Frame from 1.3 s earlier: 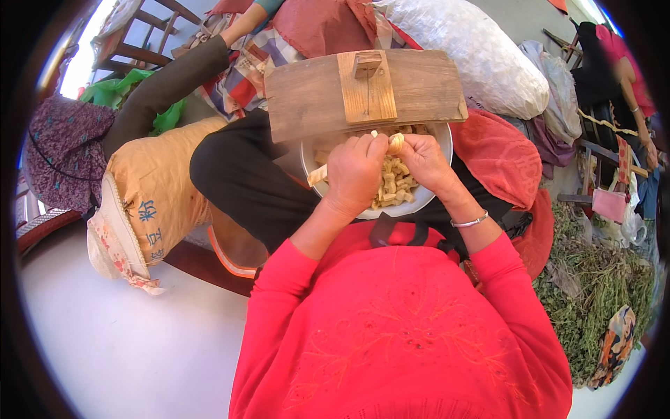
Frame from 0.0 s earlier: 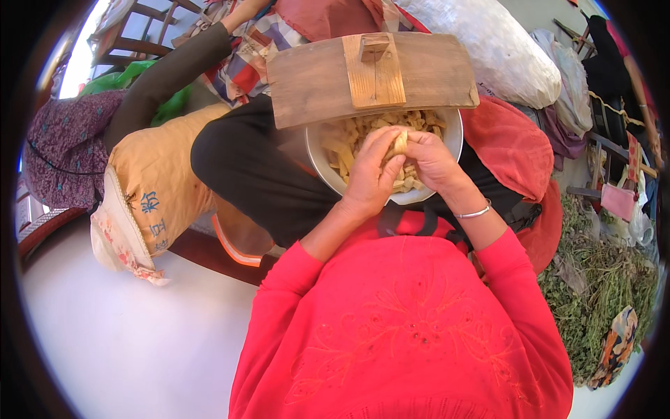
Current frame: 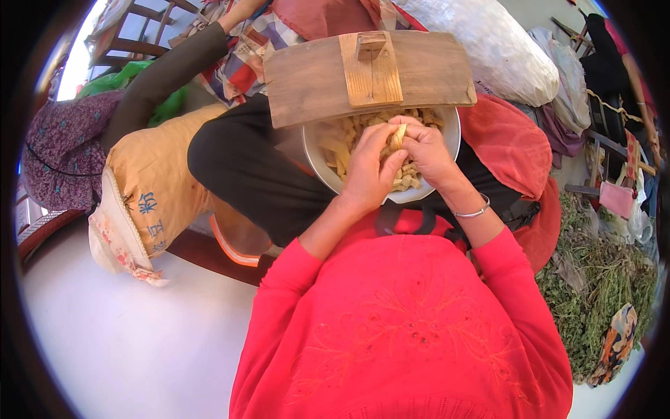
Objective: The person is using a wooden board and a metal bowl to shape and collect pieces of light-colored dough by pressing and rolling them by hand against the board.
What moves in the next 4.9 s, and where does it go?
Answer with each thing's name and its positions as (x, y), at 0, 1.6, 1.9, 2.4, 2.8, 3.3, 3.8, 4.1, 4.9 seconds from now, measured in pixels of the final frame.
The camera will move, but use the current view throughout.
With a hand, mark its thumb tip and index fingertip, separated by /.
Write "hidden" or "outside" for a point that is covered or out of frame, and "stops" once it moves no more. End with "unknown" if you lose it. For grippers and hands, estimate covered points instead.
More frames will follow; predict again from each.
short pale yellow dough strip: (398, 137) (324, 120) (336, 134) (377, 136) (387, 139) (383, 127) (389, 131) (391, 129) (407, 128)
left hand: (404, 153)/(400, 128) (316, 113)/(332, 117) (348, 138)/(355, 125) (374, 146)/(368, 141) (386, 139)/(385, 132) (373, 130)/(374, 122) (380, 137)/(377, 123) (393, 142)/(385, 141) (388, 142)/(388, 124)
right hand: (394, 138)/(390, 140) (362, 193)/(330, 184) (362, 176)/(357, 159) (392, 123)/(382, 122) (393, 129)/(384, 127) (390, 134)/(384, 123) (401, 138)/(387, 125) (404, 136)/(397, 128) (415, 136)/(412, 124)

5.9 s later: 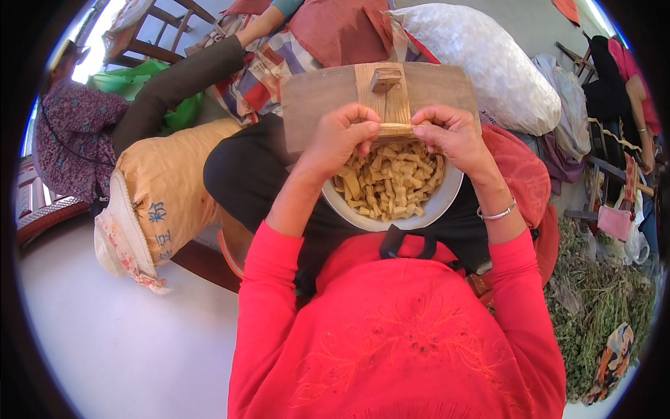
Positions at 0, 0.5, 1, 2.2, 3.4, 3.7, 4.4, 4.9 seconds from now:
short pale yellow dough strip: (395, 129) (386, 107) (411, 126) hidden hidden hidden hidden hidden
long pale yellow dough strip: hidden hidden hidden (419, 335) (413, 207) (448, 184) (422, 182) (403, 134)
left hand: (374, 123)/(377, 122) (366, 104)/(369, 106) (343, 123)/(343, 121) outside/(285, 393) (371, 206)/(378, 170) (431, 196)/(427, 199) (414, 174)/(411, 178) (406, 162)/(413, 141)
right hand: (415, 129)/(411, 124) (407, 109)/(404, 106) (422, 124)/(422, 120) (475, 260)/(480, 245) (453, 210)/(460, 209) (461, 189)/(464, 171) (431, 168)/(442, 177) (414, 142)/(419, 141)

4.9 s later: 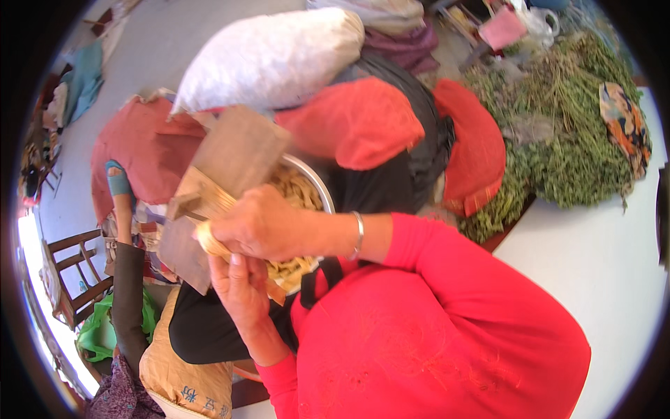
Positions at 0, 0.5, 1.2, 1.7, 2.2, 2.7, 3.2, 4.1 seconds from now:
long pale yellow dough strip: (213, 241) (269, 225) (256, 226) (249, 225) (218, 216) (207, 224) (276, 227) (269, 211)
left hand: (235, 252)/(227, 230) (262, 240)/(253, 228) (250, 225)/(262, 223) (254, 246)/(248, 250) (208, 235)/(213, 228) (202, 228)/(202, 231) (254, 230)/(254, 232) (266, 229)/(261, 222)
right hand: (224, 236)/(226, 230) (263, 225)/(271, 237) (248, 218)/(247, 217) (251, 211)/(257, 206) (238, 185)/(256, 182) (256, 186)/(256, 173) (269, 208)/(284, 207) (263, 216)/(271, 221)

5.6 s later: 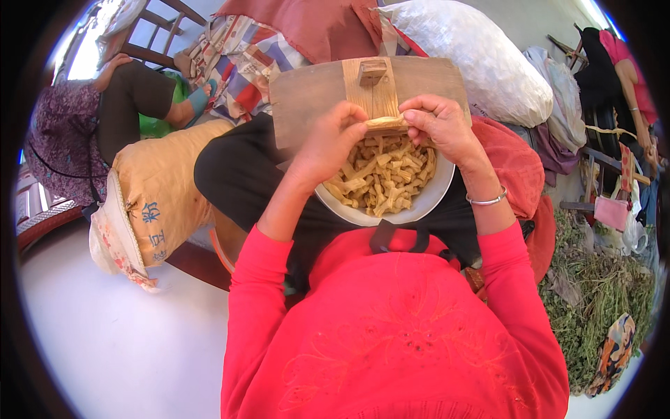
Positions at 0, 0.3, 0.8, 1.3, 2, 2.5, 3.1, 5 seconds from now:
long pale yellow dough strip: (384, 123) (378, 105) (372, 136) (429, 228) (404, 146) (405, 148) (386, 161) (383, 205)
left hand: (364, 127)/(365, 121) (357, 107)/(357, 104) (375, 129)/(376, 130) (428, 179)/(428, 185) (388, 152)/(394, 141) (408, 156)/(406, 139) (370, 173)/(369, 169) (388, 145)/(389, 165)
right hand: (407, 112)/(399, 111) (398, 99)/(396, 100) (385, 126)/(391, 122) (421, 259)/(409, 251) (397, 148)/(398, 151) (402, 155)/(395, 150) (428, 135)/(425, 116) (391, 208)/(388, 216)

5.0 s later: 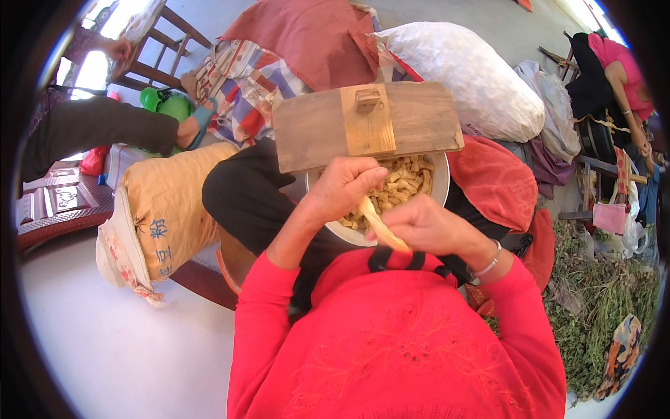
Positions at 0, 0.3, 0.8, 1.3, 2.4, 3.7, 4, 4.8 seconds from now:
long pale yellow dough strip: (379, 224) (401, 144) (396, 175) (397, 155) (385, 147) (417, 187) (396, 150) (386, 173)
left hand: (383, 168)/(385, 187) (408, 170)/(411, 149) (380, 181)/(389, 162) (396, 160)/(390, 151) (367, 152)/(366, 151) (391, 173)/(402, 172) (401, 174)/(404, 158) (391, 177)/(390, 165)
right hand: (386, 227)/(384, 234) (401, 143)/(393, 130) (389, 171)/(382, 183) (397, 168)/(394, 162) (403, 135)/(399, 136) (396, 187)/(380, 184) (395, 153)/(389, 141) (384, 178)/(379, 176)

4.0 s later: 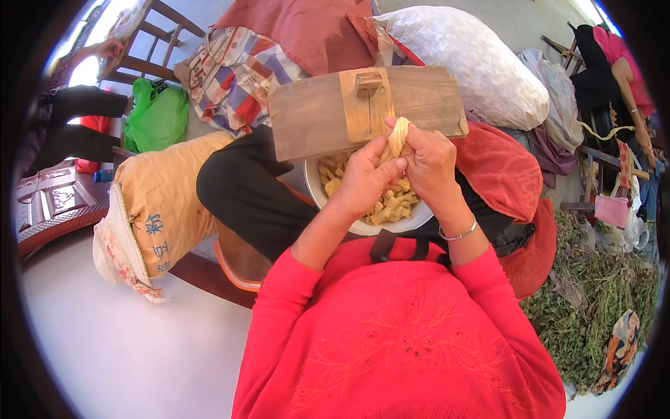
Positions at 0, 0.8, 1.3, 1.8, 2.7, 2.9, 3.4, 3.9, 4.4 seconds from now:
long pale yellow dough strip: (398, 137) (387, 160) (396, 183) (387, 149) (362, 137) (382, 177) (444, 352) (409, 121) (399, 155)
left hand: (403, 162)/(407, 145) (392, 165)/(391, 152) (379, 193)/(385, 202) (375, 151)/(375, 147) (351, 138)/(351, 141) (382, 164)/(389, 173) (468, 339)/(467, 296) (412, 147)/(417, 127) (388, 165)/(393, 146)
right hand: (397, 140)/(391, 128) (385, 166)/(380, 164) (451, 106)/(444, 105) (396, 137)/(391, 139) (394, 142)/(390, 136) (377, 155)/(388, 155) (425, 323)/(429, 310) (408, 124)/(400, 106) (394, 150)/(379, 159)

